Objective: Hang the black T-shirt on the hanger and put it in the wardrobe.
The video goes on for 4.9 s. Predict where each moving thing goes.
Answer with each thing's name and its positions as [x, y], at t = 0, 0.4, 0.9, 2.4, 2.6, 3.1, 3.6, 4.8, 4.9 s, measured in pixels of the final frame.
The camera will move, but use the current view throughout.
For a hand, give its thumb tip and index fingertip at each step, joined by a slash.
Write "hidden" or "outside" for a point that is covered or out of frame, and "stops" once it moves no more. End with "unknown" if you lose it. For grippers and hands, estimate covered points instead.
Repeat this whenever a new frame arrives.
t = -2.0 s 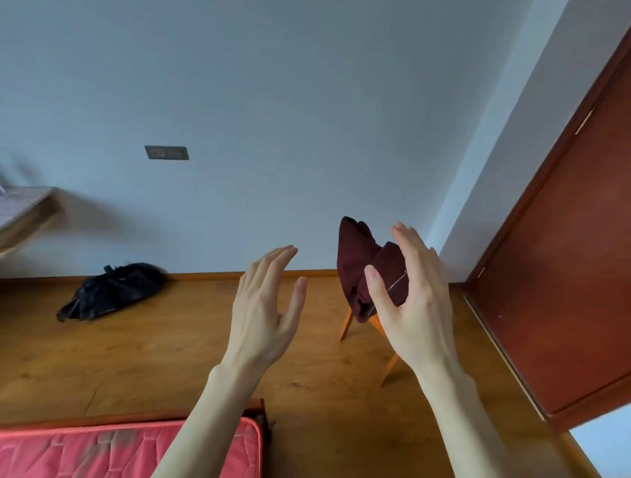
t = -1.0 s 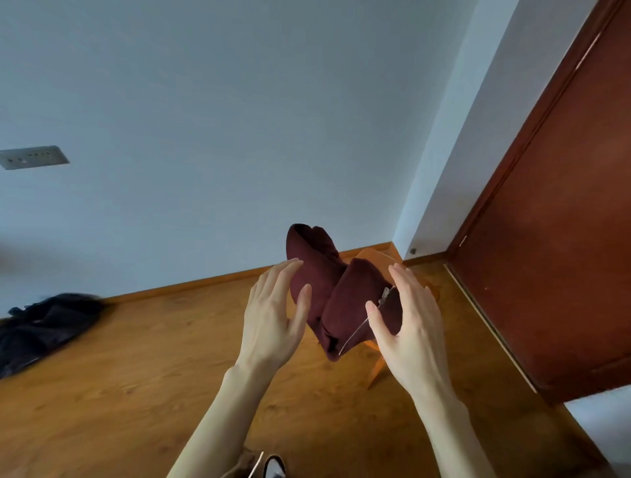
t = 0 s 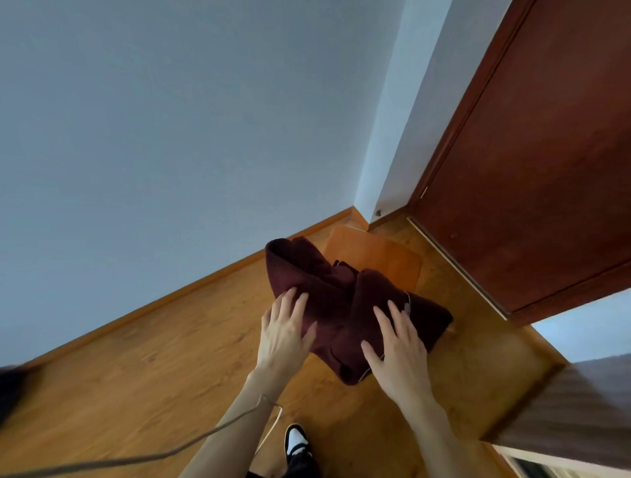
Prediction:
maroon zip jacket with printed black lining: [345, 310] [345, 310] [351, 318] outside outside outside outside outside outside
left hand: [313, 321]/[304, 293] [313, 313]/[296, 275] [321, 322]/[318, 297] outside outside unknown
right hand: [363, 338]/[378, 303] [372, 345]/[436, 343] [379, 340]/[381, 336] outside outside unknown

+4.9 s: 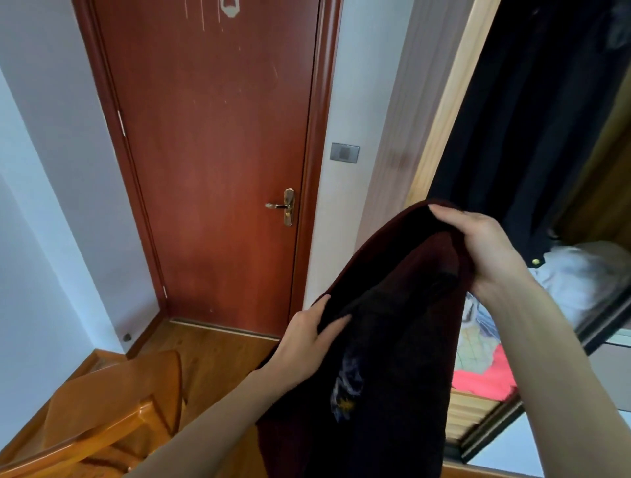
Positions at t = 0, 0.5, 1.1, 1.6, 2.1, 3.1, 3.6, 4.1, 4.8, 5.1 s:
maroon zip jacket with printed black lining: [380, 365] [379, 362] [314, 341] [330, 348] [440, 373] outside outside outside outside outside
left hand: [349, 312]/[353, 304] [392, 244]/[401, 242] [363, 242]/[375, 244] [330, 298]/[336, 258] [375, 284]/[376, 263] outside outside outside/[618, 136] outside/[618, 68] outside/[630, 50]
right hand: [428, 211]/[414, 216] [452, 252]/[448, 242] [372, 250]/[360, 237] [428, 228]/[407, 210] [584, 271]/[569, 254] outside outside outside outside outside

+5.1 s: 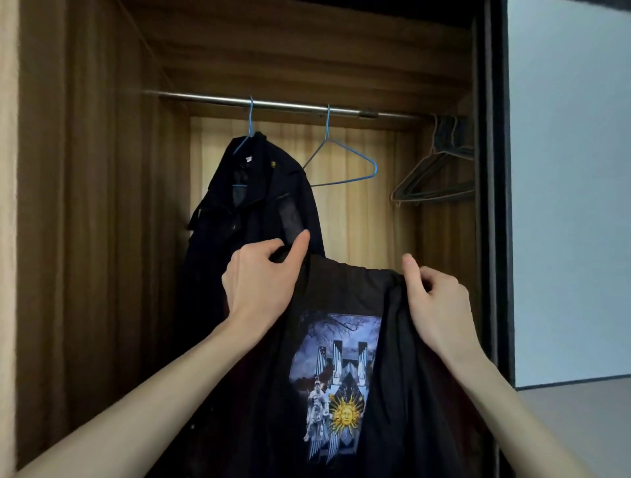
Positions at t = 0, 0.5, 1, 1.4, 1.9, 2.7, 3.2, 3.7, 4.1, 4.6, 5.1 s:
maroon zip jacket with printed black lining: [340, 384] [330, 336] [309, 295] [303, 297] [295, 368] outside outside outside outside outside outside
blue wire hanger: [334, 159] [334, 159] [335, 159] [330, 137] [352, 252] outside outside outside outside outside outside
left hand: [305, 231]/[266, 270] [317, 184]/[284, 216] [331, 199]/[290, 223] [322, 207]/[284, 231] [307, 232]/[269, 263] [277, 382]/[210, 413] [292, 417]/[247, 451] [249, 449]/[260, 422] [292, 421]/[278, 389] [284, 353]/[274, 394] [344, 363]/[325, 353]
right hand: [408, 257]/[419, 302] [389, 210]/[390, 239] [343, 154]/[348, 155] [353, 147]/[342, 153] [351, 203]/[354, 232] [408, 442]/[404, 462] [288, 467]/outside outside outside [393, 439]/[370, 451] [412, 394]/[404, 428]

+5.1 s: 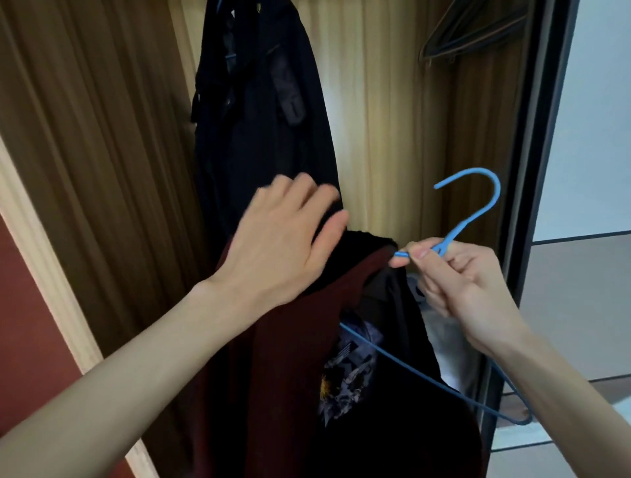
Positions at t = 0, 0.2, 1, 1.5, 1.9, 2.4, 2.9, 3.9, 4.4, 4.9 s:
maroon zip jacket with printed black lining: [330, 375] [326, 386] [273, 430] outside outside outside outside [370, 465] [366, 449] [375, 458]
blue wire hanger: [414, 310] [413, 319] [351, 295] [269, 352] [257, 374] [314, 335] [303, 340] [369, 320] [366, 318] [364, 326]
left hand: [342, 215]/[327, 214] [384, 277]/[339, 265] [297, 258]/[245, 281] [215, 324]/[171, 342] [214, 383]/[182, 381] [264, 337]/[224, 335] [272, 330]/[222, 338] [340, 300]/[321, 320] [342, 288]/[321, 316] [317, 290]/[309, 315]
right hand: [414, 244]/[403, 270] [412, 255]/[391, 273] [325, 387]/[336, 356] [387, 365]/[385, 345] [422, 302]/[408, 284] [423, 278]/[388, 269] [371, 310]/[392, 296] [471, 339]/[490, 324] [413, 307]/[434, 311] [418, 312]/[430, 295]

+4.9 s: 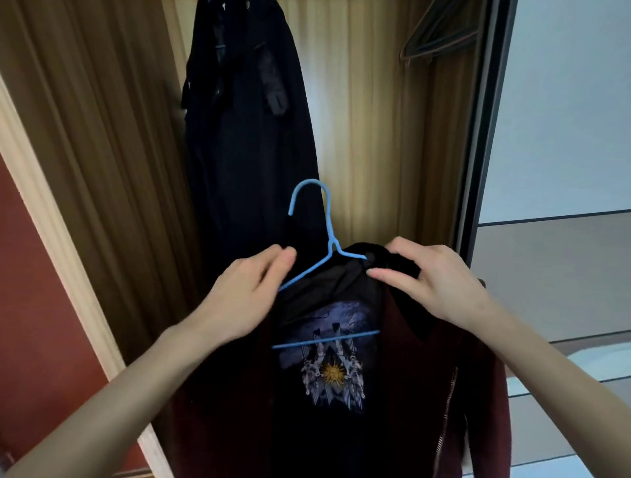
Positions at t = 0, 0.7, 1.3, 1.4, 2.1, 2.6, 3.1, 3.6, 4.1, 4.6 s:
maroon zip jacket with printed black lining: [335, 384] [353, 369] [370, 357] [374, 355] [472, 312] [484, 249] [415, 145] [392, 98] [376, 70] [358, 54]
blue wire hanger: [331, 286] [360, 272] [387, 262] [386, 265] [485, 234] [471, 147] [378, 50] [354, 3] outside outside
left hand: [293, 254]/[287, 278] [298, 244]/[273, 259] [335, 242]/[331, 243] [350, 249]/[334, 250] [443, 223]/[419, 231] [435, 137]/[424, 148] [369, 21]/[370, 39] [317, 45]/[295, 36] outside outside
right hand: [374, 274]/[387, 263] [398, 271]/[409, 262] [419, 268]/[431, 261] [417, 263]/[426, 259] [516, 232]/[537, 238] [493, 133]/[532, 146] [395, 23]/[427, 21] outside outside outside

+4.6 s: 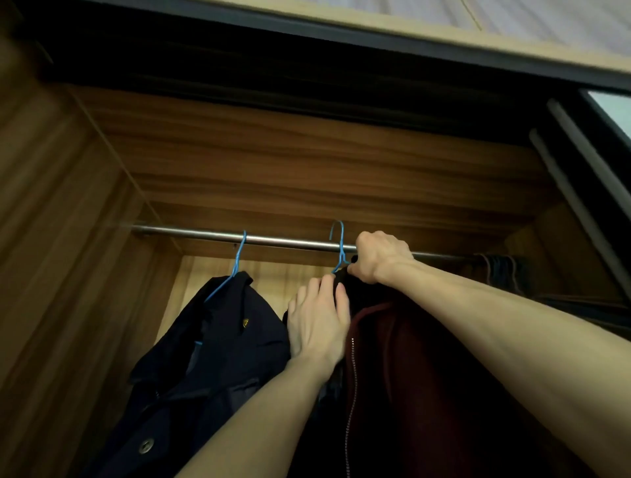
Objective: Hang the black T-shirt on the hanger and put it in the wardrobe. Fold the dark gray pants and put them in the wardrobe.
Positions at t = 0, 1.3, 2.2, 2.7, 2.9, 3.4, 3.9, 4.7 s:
maroon zip jacket with printed black lining: [404, 384] [347, 441] outside outside outside outside outside hidden
blue wire hanger: [341, 268] [299, 291] [300, 309] hidden hidden hidden hidden hidden
left hand: [337, 284]/[335, 281] [299, 310]/[305, 308] outside unknown
right hand: [348, 265]/[360, 257] [305, 296]/[336, 290] outside unknown

